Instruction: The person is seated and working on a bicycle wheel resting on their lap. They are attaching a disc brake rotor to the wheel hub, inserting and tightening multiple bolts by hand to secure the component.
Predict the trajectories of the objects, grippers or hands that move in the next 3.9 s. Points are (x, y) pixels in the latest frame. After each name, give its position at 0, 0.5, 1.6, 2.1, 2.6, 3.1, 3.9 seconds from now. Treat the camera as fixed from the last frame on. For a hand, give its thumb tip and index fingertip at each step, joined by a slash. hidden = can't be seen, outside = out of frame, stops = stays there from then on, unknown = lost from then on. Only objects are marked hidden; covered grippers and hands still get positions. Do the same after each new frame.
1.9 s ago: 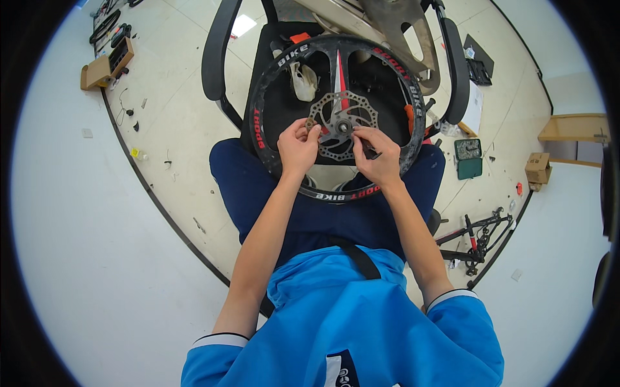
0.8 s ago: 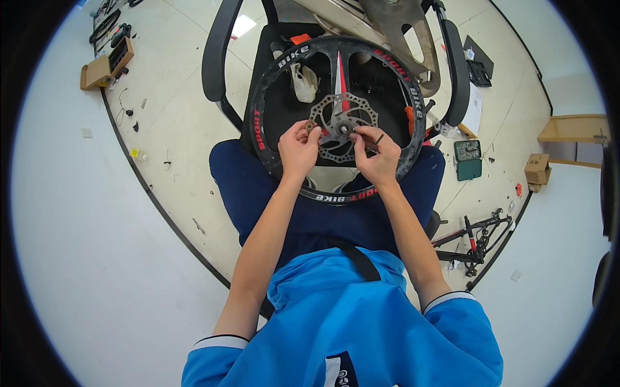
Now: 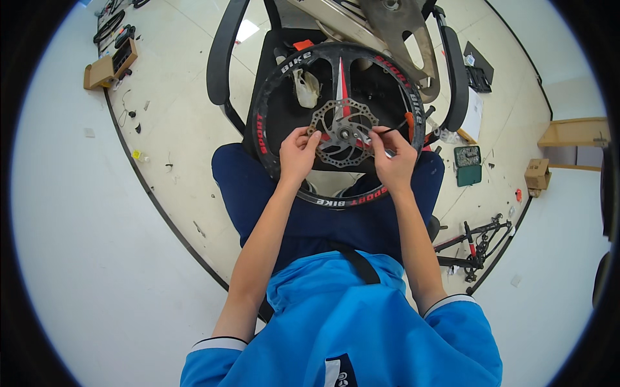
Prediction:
black L-shaped hex key: (390, 131) (406, 121) (382, 135) (382, 134) (365, 137) (359, 130) (372, 127)
left hand: (320, 135)/(317, 133) (320, 158)/(314, 155) (321, 123)/(322, 125) (320, 124)/(322, 126) (323, 124)/(315, 123) (353, 144)/(349, 122) (356, 141)/(353, 140)
right hand: (373, 137)/(374, 132) (396, 131)/(392, 128) (369, 136)/(373, 141) (369, 134)/(374, 139) (372, 141)/(378, 141) (370, 136)/(376, 133) (390, 127)/(392, 117)

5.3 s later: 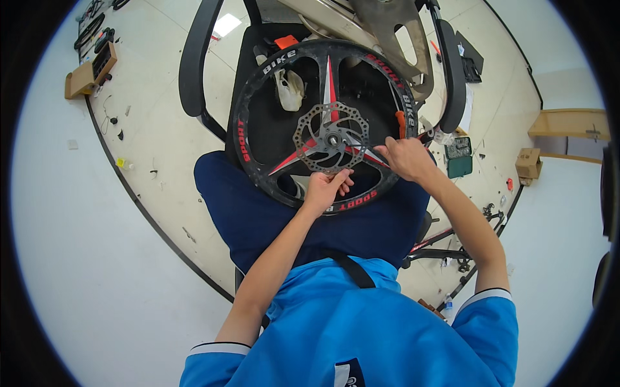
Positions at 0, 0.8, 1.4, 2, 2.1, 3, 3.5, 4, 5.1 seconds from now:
black L-shaped hex key: (364, 146) (358, 157) (353, 166) hidden hidden hidden (369, 110) (370, 116) (355, 172)
left hand: (346, 172)/(352, 174) (324, 167)/(321, 168) (361, 118)/(347, 105) (359, 104)/(341, 106) (357, 102)/(339, 104) (288, 106)/(298, 123) (306, 179)/(300, 176) (328, 184)/(324, 184) (342, 184)/(340, 176)
right hand: (376, 149)/(393, 150) (400, 130)/(399, 134) (360, 150)/(352, 161) (334, 153)/(332, 168) (335, 152)/(334, 168) (348, 114)/(364, 122) (366, 119)/(372, 112) (367, 124)/(376, 117) (345, 173)/(351, 185)

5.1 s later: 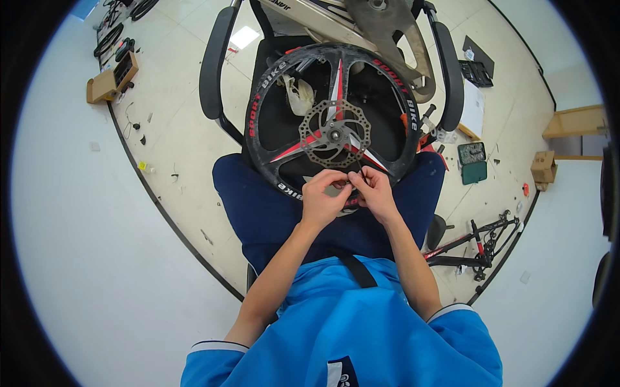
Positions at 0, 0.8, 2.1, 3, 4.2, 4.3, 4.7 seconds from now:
black L-shaped hex key: (361, 172) (363, 163) (361, 156) (361, 164) (368, 146) (364, 148) (353, 159)
left hand: (349, 184)/(347, 176) (350, 181)/(349, 171) (339, 149)/(338, 143) (338, 150)/(336, 143) (340, 152)/(340, 143) stops
right hand: (351, 173)/(358, 185) (355, 176)/(353, 179) (362, 163)/(359, 175) (361, 171)/(357, 181) (350, 146)/(348, 144) (346, 147)/(345, 143) (341, 153)/(342, 147)

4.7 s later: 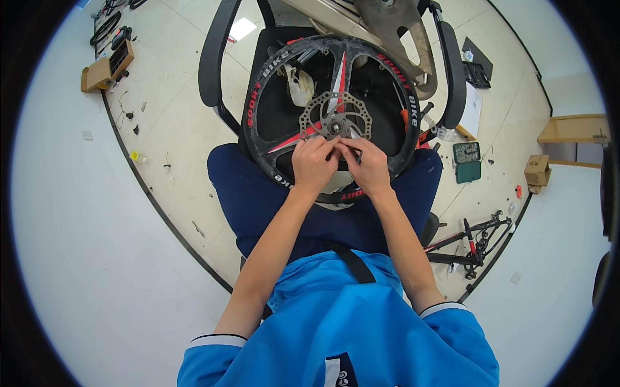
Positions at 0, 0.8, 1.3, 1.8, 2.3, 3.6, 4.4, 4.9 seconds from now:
black L-shaped hex key: (353, 152) (354, 151) (354, 142) (358, 145) (350, 149) (349, 145) (347, 139) (352, 147)

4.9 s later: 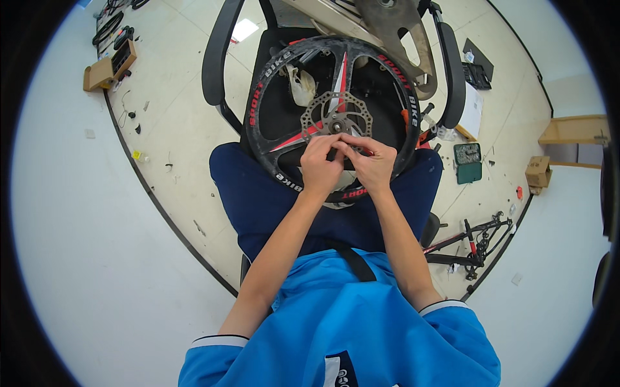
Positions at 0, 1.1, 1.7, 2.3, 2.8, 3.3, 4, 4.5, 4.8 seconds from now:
black L-shaped hex key: (353, 146) (347, 132) (350, 141) (354, 136) (358, 153) (352, 159) (321, 158) (317, 155) (313, 152)
left hand: (341, 146)/(343, 137) (339, 140)/(340, 134) (341, 146)/(338, 136) (340, 141)/(338, 136) (339, 143)/(339, 138) (339, 143)/(340, 138) (306, 132)/(304, 125) (305, 135)/(306, 134) (304, 135)/(306, 136)
right hand: (342, 144)/(345, 136) (343, 136)/(345, 130) (355, 147)/(353, 142) (355, 142)/(356, 136) (357, 162)/(361, 164) (357, 172)/(357, 176) (309, 175)/(305, 183) (301, 163)/(296, 175) (297, 154)/(292, 168)

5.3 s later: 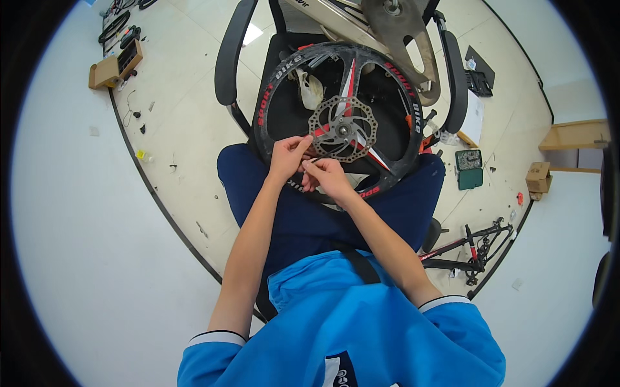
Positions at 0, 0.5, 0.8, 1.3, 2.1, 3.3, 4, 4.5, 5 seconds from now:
black L-shaped hex key: (322, 155) (335, 158) (344, 160) (357, 163) (370, 151) (365, 136) (364, 139) (358, 141) (358, 148)
left hand: (311, 138)/(313, 145) (334, 149)/(329, 142) (345, 151)/(342, 144) (337, 149)/(340, 150) (346, 142)/(352, 150) (344, 139)/(349, 142) (333, 142)/(333, 149) (351, 159)/(358, 166) (348, 158)/(359, 165)
right hand: (306, 161)/(301, 173) (305, 170)/(304, 168) (301, 179)/(305, 164) (366, 175)/(365, 185) (388, 150)/(389, 166) (383, 121)/(389, 138) (383, 127)/(387, 134) (371, 139)/(391, 134) (370, 149)/(390, 153)

